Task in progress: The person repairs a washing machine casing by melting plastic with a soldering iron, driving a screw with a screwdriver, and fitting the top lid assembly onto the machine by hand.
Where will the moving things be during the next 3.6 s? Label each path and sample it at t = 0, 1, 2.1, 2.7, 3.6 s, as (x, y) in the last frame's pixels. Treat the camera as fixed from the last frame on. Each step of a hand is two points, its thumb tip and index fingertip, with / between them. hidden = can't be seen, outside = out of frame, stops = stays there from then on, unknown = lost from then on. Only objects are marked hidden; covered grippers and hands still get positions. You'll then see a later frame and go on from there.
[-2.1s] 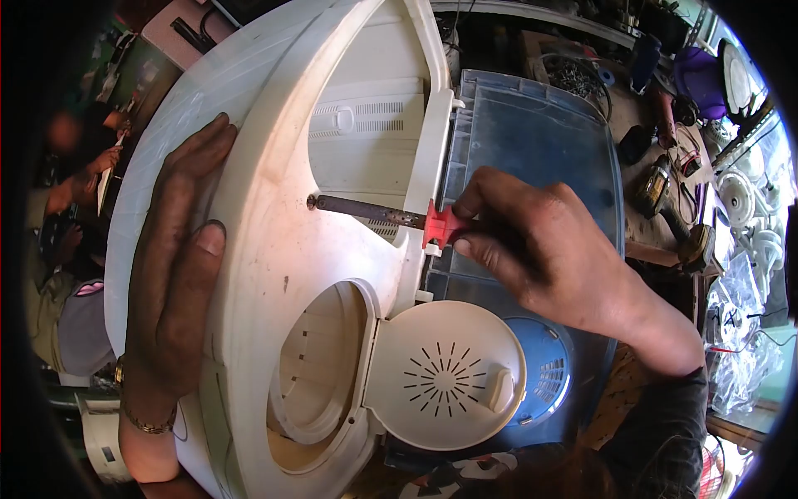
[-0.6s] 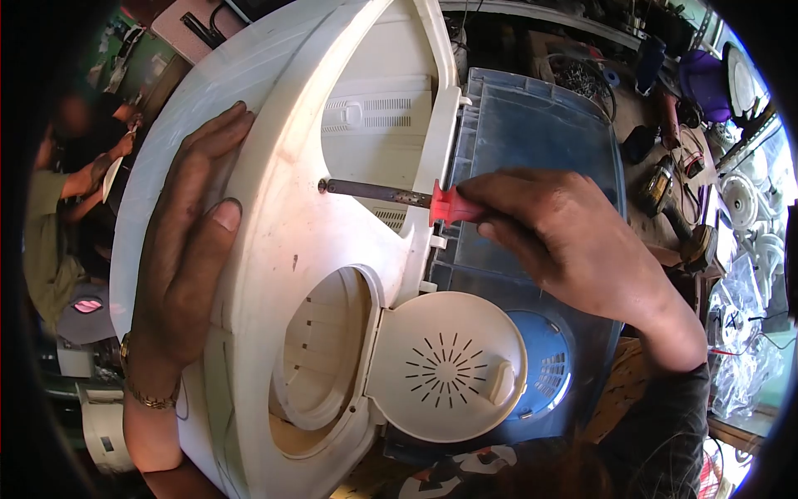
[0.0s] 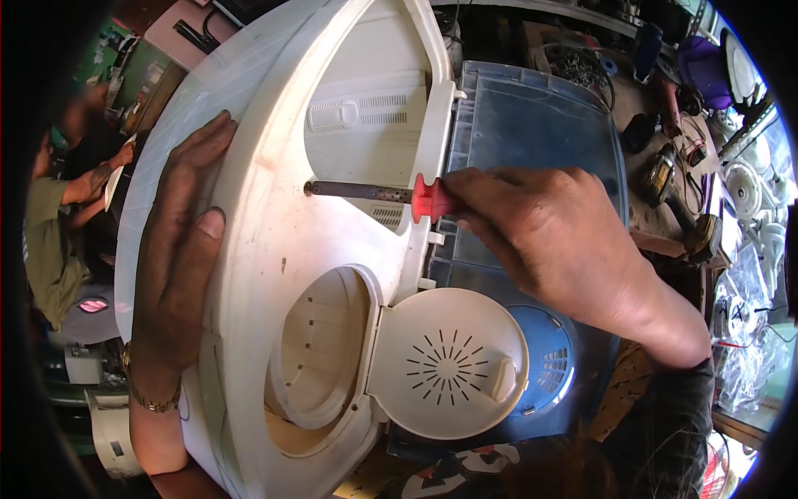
red-handled soldering iron: (426, 198) (466, 205) (432, 172) (502, 203) (506, 223)
white twin-tub washing machine with blue lid: (303, 237) (317, 222) stops
left hand: (211, 219)/(229, 132) (450, 239)/(490, 159) (413, 186)/(416, 143) (488, 214)/(495, 185) (463, 204)/(459, 193)
right hand: (482, 217)/(469, 189) (487, 209)/(505, 151) (616, 140)/(591, 73) (648, 346)/(650, 352) (750, 253)/(746, 234)

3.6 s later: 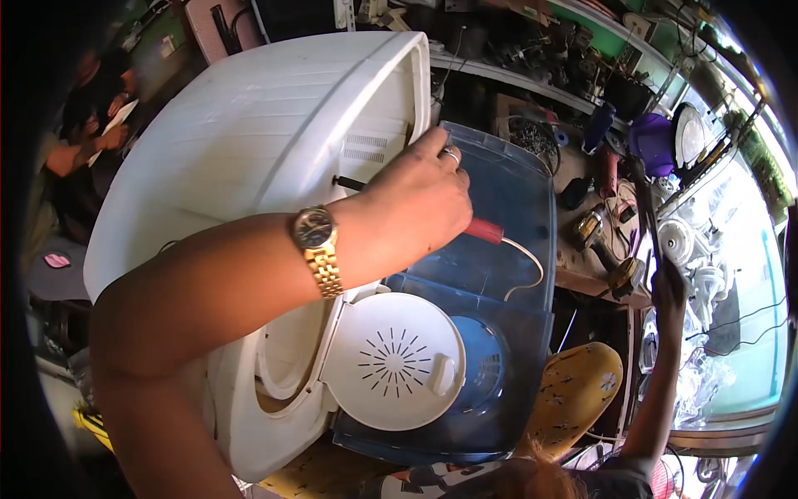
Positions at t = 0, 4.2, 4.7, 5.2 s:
red-handled soldering iron: (459, 223) hidden hidden (410, 200)

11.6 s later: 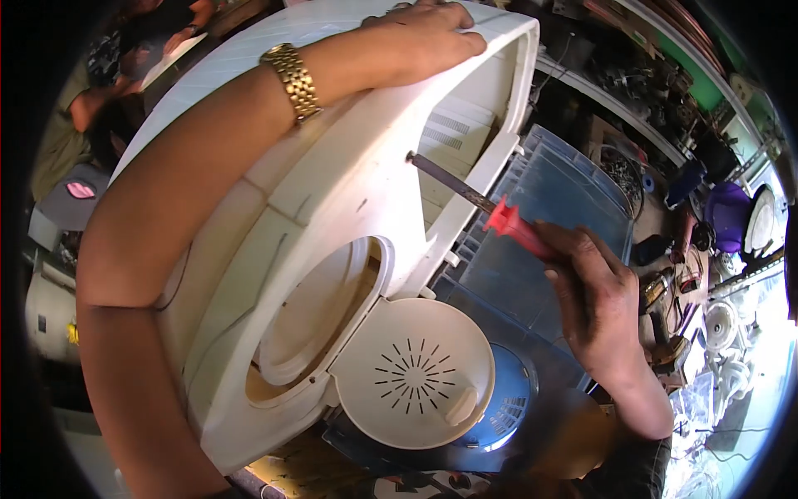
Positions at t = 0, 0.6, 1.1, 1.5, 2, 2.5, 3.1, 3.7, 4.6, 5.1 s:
white twin-tub washing machine with blue lid: (372, 202) (373, 204) (372, 204) (372, 204) (373, 202) (364, 200) (359, 200) (347, 198) stops
left hand: (476, 41)/(450, 24) (478, 44)/(451, 28) (480, 43)/(452, 29) (478, 43)/(451, 29) (478, 42)/(453, 25) (473, 43)/(449, 30) (470, 42)/(450, 28) (475, 45)/(467, 40) (482, 46)/(467, 37) (472, 41)/(457, 35)

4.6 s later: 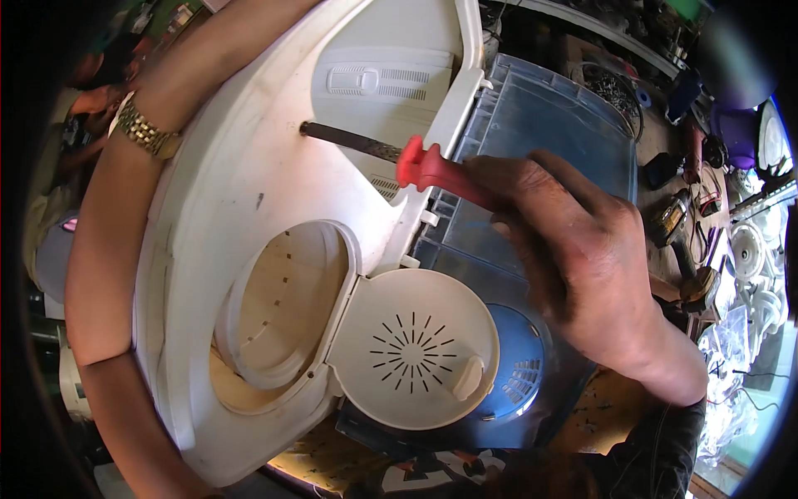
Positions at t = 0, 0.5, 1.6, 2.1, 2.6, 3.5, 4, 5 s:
red-handled soldering iron: (420, 165) (420, 164) (423, 157) (424, 159) (425, 158) (419, 162) (419, 157) (422, 148)
white twin-tub washing machine with blue lid: (281, 190) (291, 188) (287, 187) (287, 187) (287, 187) (288, 185) (263, 197) (259, 264)
left hand: outside outside outside outside outside (297, 66)/(304, 10) (355, 493)/(350, 489) (337, 428)/(294, 414)
right hand: (528, 221)/(484, 173) (526, 216)/(491, 172) (520, 202)/(494, 158) (509, 198)/(489, 157) (507, 196)/(484, 159) (498, 200)/(483, 164) (488, 195)/(479, 157) (488, 180)/(471, 143)

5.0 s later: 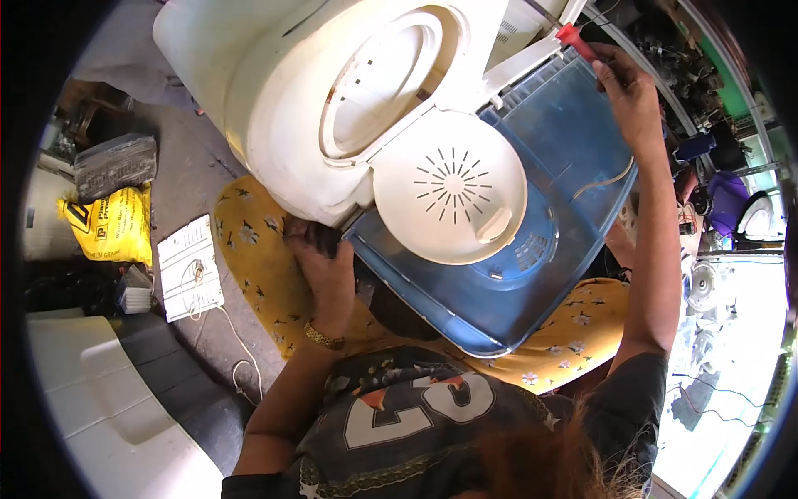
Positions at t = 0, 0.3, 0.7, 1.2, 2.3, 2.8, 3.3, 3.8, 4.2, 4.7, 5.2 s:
red-handled soldering iron: (569, 35) (569, 34) (569, 34) (570, 29) (585, 38) (573, 47) (566, 50) (566, 48) (569, 47) (584, 52) (577, 46)
white twin-tub washing machine with blue lid: (374, 50) (393, 39) (454, 8) (456, 3) (508, 1) (486, 7) (469, 6) (476, 4) (477, 5) (472, 9) (471, 9)
left hand: (343, 241)/(299, 213) (348, 225)/(299, 208) (380, 241)/(375, 228) (398, 265)/(384, 264) (418, 279)/(410, 269) (472, 91)/(448, 50) (467, 102)/(439, 61) (475, 99)/(444, 58) (475, 99)/(445, 57) (467, 101)/(441, 59) (466, 101)/(441, 59)
right hand: (594, 62)/(590, 47) (592, 61)/(588, 46) (594, 62)/(593, 50) (593, 56)/(589, 46) (614, 78)/(611, 58) (603, 96)/(600, 65) (590, 96)/(593, 61) (591, 95)/(593, 65) (594, 86)/(591, 60) (609, 87)/(607, 64) (603, 81)/(602, 59)

